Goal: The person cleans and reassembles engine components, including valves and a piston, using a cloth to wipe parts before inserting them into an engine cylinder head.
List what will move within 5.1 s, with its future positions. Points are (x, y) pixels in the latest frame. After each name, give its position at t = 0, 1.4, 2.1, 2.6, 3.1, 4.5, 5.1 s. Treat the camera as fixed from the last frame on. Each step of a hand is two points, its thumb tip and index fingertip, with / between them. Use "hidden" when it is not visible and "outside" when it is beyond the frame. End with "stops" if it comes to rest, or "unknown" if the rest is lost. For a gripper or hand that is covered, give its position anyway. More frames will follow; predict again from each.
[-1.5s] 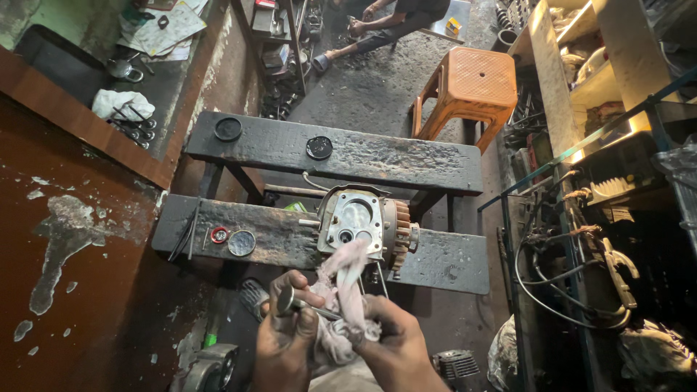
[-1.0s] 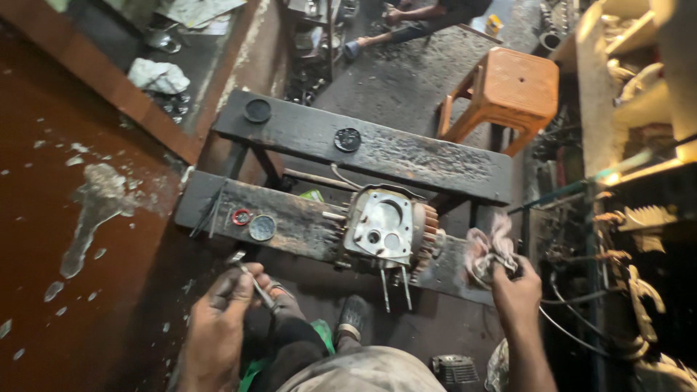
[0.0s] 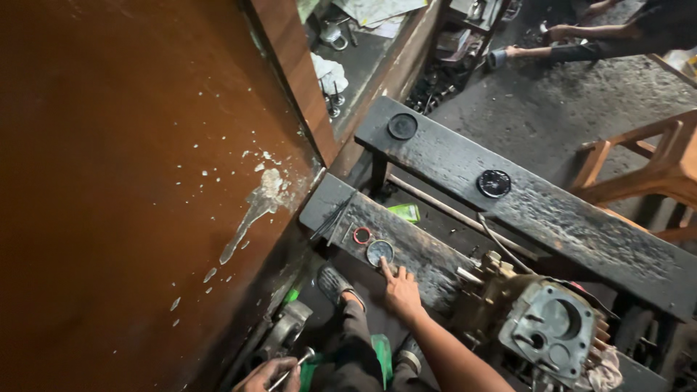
steel engine valve: (290, 371) outside outside outside outside outside outside
left hand: (296, 368)/(291, 359) outside/(467, 370) outside outside outside outside outside
right hand: (389, 289)/(384, 256) outside/(483, 363) outside outside outside outside outside

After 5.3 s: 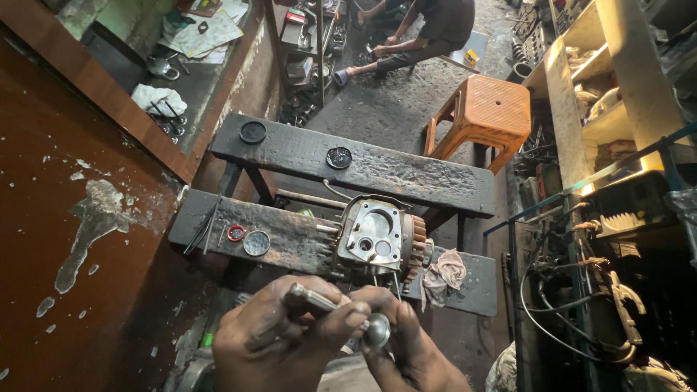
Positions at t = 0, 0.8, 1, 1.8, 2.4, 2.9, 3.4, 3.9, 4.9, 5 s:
steel engine valve: (337, 309) (318, 292) (287, 286) (270, 291) (187, 296) (82, 322) (100, 338) (87, 336) (141, 217) (167, 219)
left hand: (354, 303)/(340, 296) (325, 287)/(316, 288) (298, 272)/(284, 273) (275, 284)/(263, 284) (193, 290)/(184, 299) (87, 313)/(81, 322) (98, 328)/(91, 341) (86, 330)/(79, 342) (130, 217)/(139, 204) (159, 219)/(166, 206)
right hand: (372, 341)/(371, 298) (379, 345)/(358, 308) (400, 315)/(397, 261) (419, 286)/(398, 248) (355, 310)/(331, 275) (269, 248)/(254, 232) (288, 238)/(267, 222) (287, 238)/(269, 222) (247, 277)/(195, 207) (268, 286)/(217, 215)

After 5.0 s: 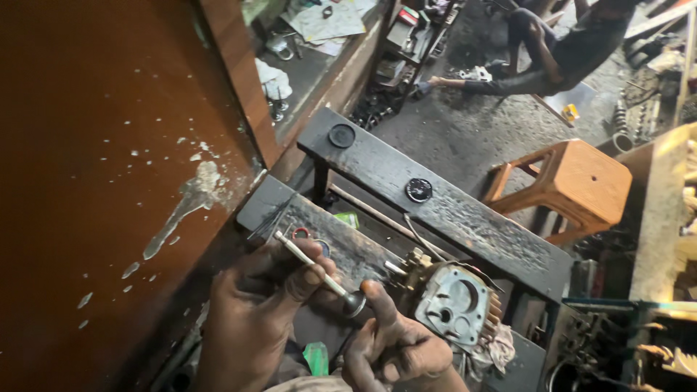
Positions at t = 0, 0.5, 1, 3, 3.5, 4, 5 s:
steel engine valve: (319, 272) (425, 340) (465, 370) (328, 216) (329, 216) (439, 288) (484, 350)
left hand: (315, 272)/(318, 253) (401, 328)/(408, 312) (436, 352)/(444, 342) unknown
right hand: (396, 377)/(366, 282) outside/(446, 338) outside/(465, 357) (326, 225)/(334, 197) (323, 224)/(340, 195) (415, 286)/(465, 268) (461, 336)/(502, 324)

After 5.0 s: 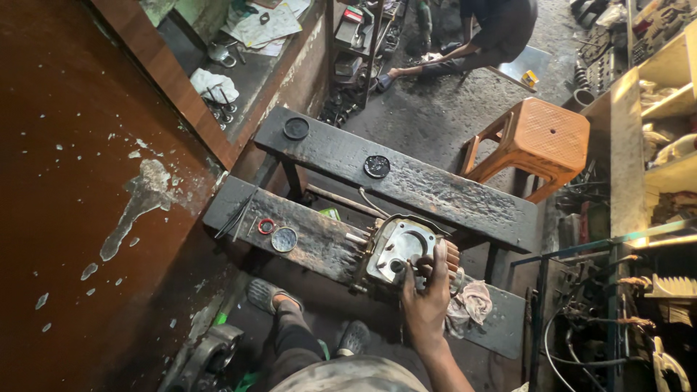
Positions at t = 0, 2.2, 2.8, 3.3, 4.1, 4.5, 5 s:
pale pink cloth rag: (469, 304) (463, 307) (388, 323) (370, 298) (365, 313) (368, 325) (386, 314)
left hand: (240, 386)/(232, 378) (272, 354)/(265, 347) (385, 327)/(394, 316) (362, 302)/(364, 294) (377, 293)/(382, 283) (377, 290)/(380, 277) (382, 318)/(390, 295)
right hand: (409, 266)/(441, 244) (480, 304)/(483, 300) (401, 360)/(391, 336) (389, 345)/(396, 340) (374, 336)/(370, 310) (389, 343)/(390, 329) (442, 326)/(419, 322)

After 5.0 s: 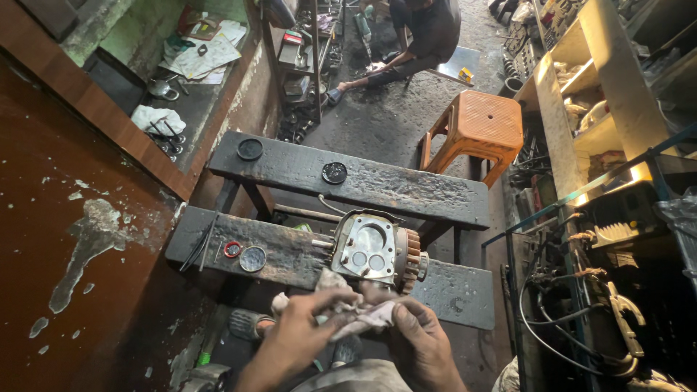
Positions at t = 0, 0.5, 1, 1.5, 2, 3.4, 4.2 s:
pale pink cloth rag: (351, 310) (371, 310) (363, 300) (372, 321) (369, 310) (373, 317) (376, 317)
left hand: (349, 315)/(354, 292) (365, 310)/(369, 315) (324, 308)/(318, 312) (350, 349)/(357, 340) (354, 340)/(364, 337) (357, 344)/(366, 339) (352, 331)/(356, 327)
right hand: (402, 310)/(381, 310) (388, 312)/(372, 305) (424, 291)/(412, 281) (390, 293)/(392, 285) (381, 297)/(379, 266) (389, 302)/(383, 277) (386, 312)/(380, 303)

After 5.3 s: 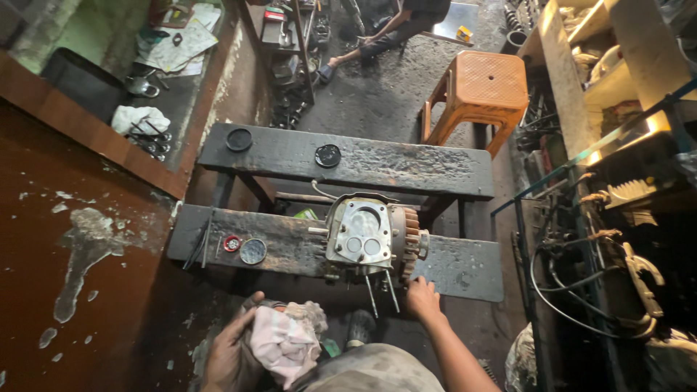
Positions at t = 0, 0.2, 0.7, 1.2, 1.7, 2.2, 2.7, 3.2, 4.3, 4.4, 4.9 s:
pale pink cloth rag: (285, 340) (287, 335) (288, 322) (350, 302) (328, 293) (337, 310) (300, 299) (306, 313) (320, 313) (321, 316) (337, 322)
wooden valve lapping stick with rubber cup: hidden hidden (434, 304) (410, 316) (383, 330) (352, 346) (335, 323) (336, 307) (297, 276) (295, 276) (302, 263)
left hand: (249, 312)/(262, 296) (250, 327)/(261, 307) (284, 315)/(300, 299) (349, 324)/(344, 285) (324, 298)/(322, 282) (320, 313)/(335, 298) (296, 314)/(294, 304) (285, 314)/(297, 297) (308, 266)/(328, 276) (310, 269)/(332, 274) (330, 288)/(337, 285)
right hand: (409, 292)/(406, 282) (402, 281)/(406, 277) (415, 306)/(421, 295) (378, 321)/(377, 298) (358, 320)/(360, 301) (369, 350)/(349, 358) (344, 336)/(337, 328) (370, 340)/(352, 297) (354, 348)/(338, 329) (355, 343)/(337, 327) (341, 326)/(352, 310)

